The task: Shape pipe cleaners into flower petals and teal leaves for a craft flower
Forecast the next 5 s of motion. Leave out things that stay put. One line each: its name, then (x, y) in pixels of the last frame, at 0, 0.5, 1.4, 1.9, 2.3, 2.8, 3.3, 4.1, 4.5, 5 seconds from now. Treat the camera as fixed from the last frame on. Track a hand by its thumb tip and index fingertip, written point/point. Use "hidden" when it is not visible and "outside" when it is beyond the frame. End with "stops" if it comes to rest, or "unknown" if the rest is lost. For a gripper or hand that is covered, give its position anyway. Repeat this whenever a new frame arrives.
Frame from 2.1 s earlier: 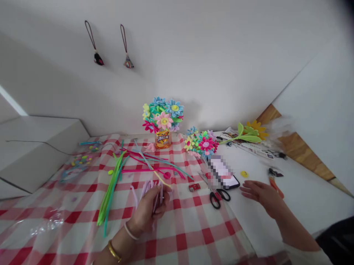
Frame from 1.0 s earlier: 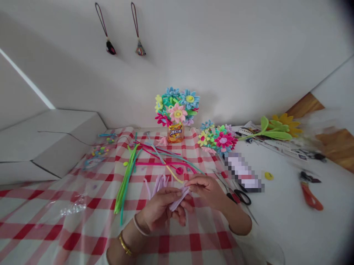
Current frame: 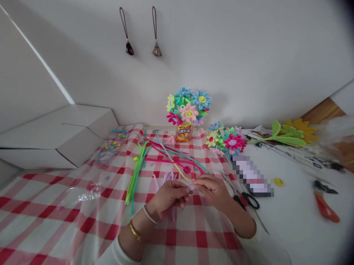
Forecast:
lilac pipe cleaner petal: (190, 189) (187, 192) (185, 197) (185, 198) (185, 198) (190, 191) (190, 188) (192, 183) (191, 183) (188, 178)
left hand: (191, 190)/(191, 194) (189, 192)/(192, 193) (189, 192)/(190, 197) (189, 192)/(190, 197) (189, 194)/(192, 198) (187, 193)/(191, 198) (185, 186)/(184, 190) (189, 188)/(193, 185) (189, 186)/(191, 184) (190, 186)/(188, 185)
right hand: (198, 185)/(193, 184) (194, 189)/(193, 173) (197, 192)/(201, 175) (196, 192)/(197, 179) (196, 192)/(188, 190) (194, 189)/(188, 186) (194, 187)/(187, 185) (197, 186)/(203, 179) (194, 186)/(202, 177) (192, 186)/(199, 176)

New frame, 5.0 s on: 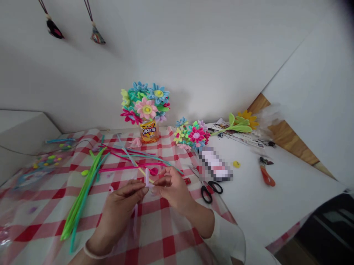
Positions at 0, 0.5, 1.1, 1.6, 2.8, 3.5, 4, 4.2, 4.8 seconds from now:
lilac pipe cleaner petal: (148, 182) (150, 187) (149, 188) (156, 203) (147, 188) (150, 201) stops
left hand: (149, 190)/(148, 189) (153, 190)/(152, 189) (151, 190)/(151, 188) (158, 203)/(157, 209) (150, 187)/(150, 184) (151, 203)/(149, 208) (148, 195)/(147, 200) (149, 198)/(150, 201) (149, 203)/(149, 205)
right hand: (151, 190)/(161, 176) (154, 189)/(162, 176) (154, 191)/(159, 176) (160, 180)/(157, 180) (149, 191)/(151, 191) (152, 209)/(153, 209) (153, 201)/(148, 195) (155, 199)/(150, 193) (152, 202)/(143, 195)

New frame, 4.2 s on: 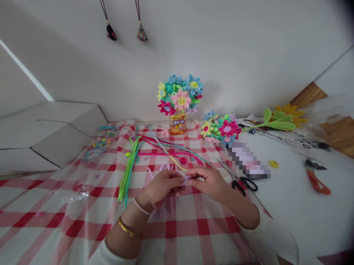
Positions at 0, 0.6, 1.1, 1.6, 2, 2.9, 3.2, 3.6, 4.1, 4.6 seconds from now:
left hand: (188, 180)/(187, 183) (189, 183)/(187, 186) (188, 182)/(186, 186) (189, 184)/(189, 191) (188, 181)/(186, 185) (190, 182)/(190, 186) (191, 183)/(194, 187) (190, 178)/(189, 181) (191, 181)/(190, 187) (185, 174)/(184, 173)
right hand: (191, 182)/(186, 176) (190, 183)/(183, 176) (191, 181)/(187, 170) (192, 181)/(191, 168) (192, 180)/(192, 172) (195, 181)/(193, 175) (193, 179)/(193, 167) (194, 176)/(194, 172) (193, 177)/(199, 169) (196, 169)/(198, 158)

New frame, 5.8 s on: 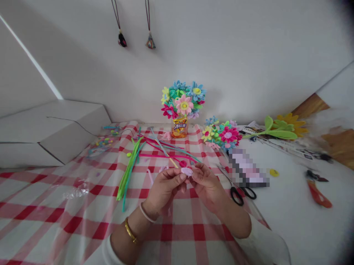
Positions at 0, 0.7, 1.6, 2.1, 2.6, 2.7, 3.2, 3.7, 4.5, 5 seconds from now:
lilac pipe cleaner petal: (186, 172) (185, 176) (186, 175) (185, 175) (186, 176) (186, 176) (188, 177) (184, 180) (185, 184) (185, 184)
left hand: (187, 175)/(187, 175) (185, 176)/(184, 175) (182, 171)/(184, 175) (182, 171)/(184, 177) (185, 174)/(187, 178) (185, 173)/(187, 177) (187, 175)/(189, 179) (186, 178)/(184, 179) (186, 178)/(185, 182) (187, 187)/(187, 184)
right hand: (193, 174)/(197, 166) (192, 177)/(196, 169) (193, 176)/(199, 167) (195, 177)/(196, 170) (196, 176)/(196, 172) (195, 177)/(195, 172) (194, 176)/(203, 170) (190, 178)/(192, 168) (190, 182)/(193, 177) (189, 184)/(193, 178)

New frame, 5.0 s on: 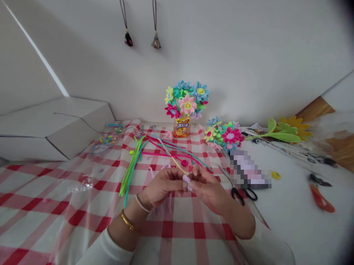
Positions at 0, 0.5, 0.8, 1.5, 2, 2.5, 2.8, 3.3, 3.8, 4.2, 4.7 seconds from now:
lilac pipe cleaner petal: (188, 183) (185, 182) (187, 186) (186, 185) (186, 183) (187, 181) (188, 184) (190, 187) (189, 184) (185, 175) (186, 174)
left hand: (189, 185)/(189, 182) (189, 184)/(187, 181) (188, 180)/(187, 186) (190, 179)/(187, 181) (187, 178)/(185, 181) (190, 181)/(187, 180) (191, 185)/(187, 183) (190, 189)/(190, 185) (189, 186)/(189, 184) (185, 174)/(185, 173) (183, 172)/(184, 173)
right hand: (191, 182)/(195, 177) (189, 185)/(191, 176) (190, 189)/(190, 177) (189, 184)/(191, 175) (189, 184)/(190, 175) (189, 184)/(189, 174) (189, 187)/(189, 177) (192, 191)/(192, 179) (191, 188)/(191, 176) (192, 179)/(193, 170) (192, 175)/(198, 169)

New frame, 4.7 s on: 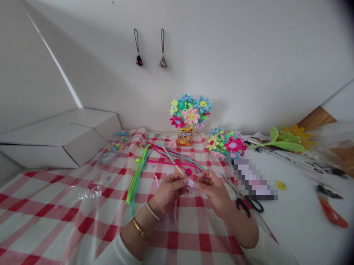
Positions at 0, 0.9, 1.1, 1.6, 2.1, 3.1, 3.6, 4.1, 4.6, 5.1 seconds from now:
bunch of pink, teal and yellow pipe cleaners: (174, 159) (174, 159) (174, 159) (174, 159) (174, 159) (173, 161) (176, 158) (177, 152) (178, 155) (176, 152)
left hand: (188, 180)/(189, 181) (193, 185)/(192, 186) (191, 183)/(193, 186) (180, 171)/(181, 176) (172, 174)/(171, 177) (179, 189)/(177, 191) (176, 189)/(174, 190) stops
right hand: (197, 184)/(202, 178) (197, 185)/(204, 180) (199, 185)/(203, 178) (201, 178)/(204, 172) (200, 177)/(202, 171) (184, 173)/(183, 171) (191, 161)/(192, 160) (185, 151)/(182, 149) (189, 161)/(190, 158) (188, 149)/(186, 149)

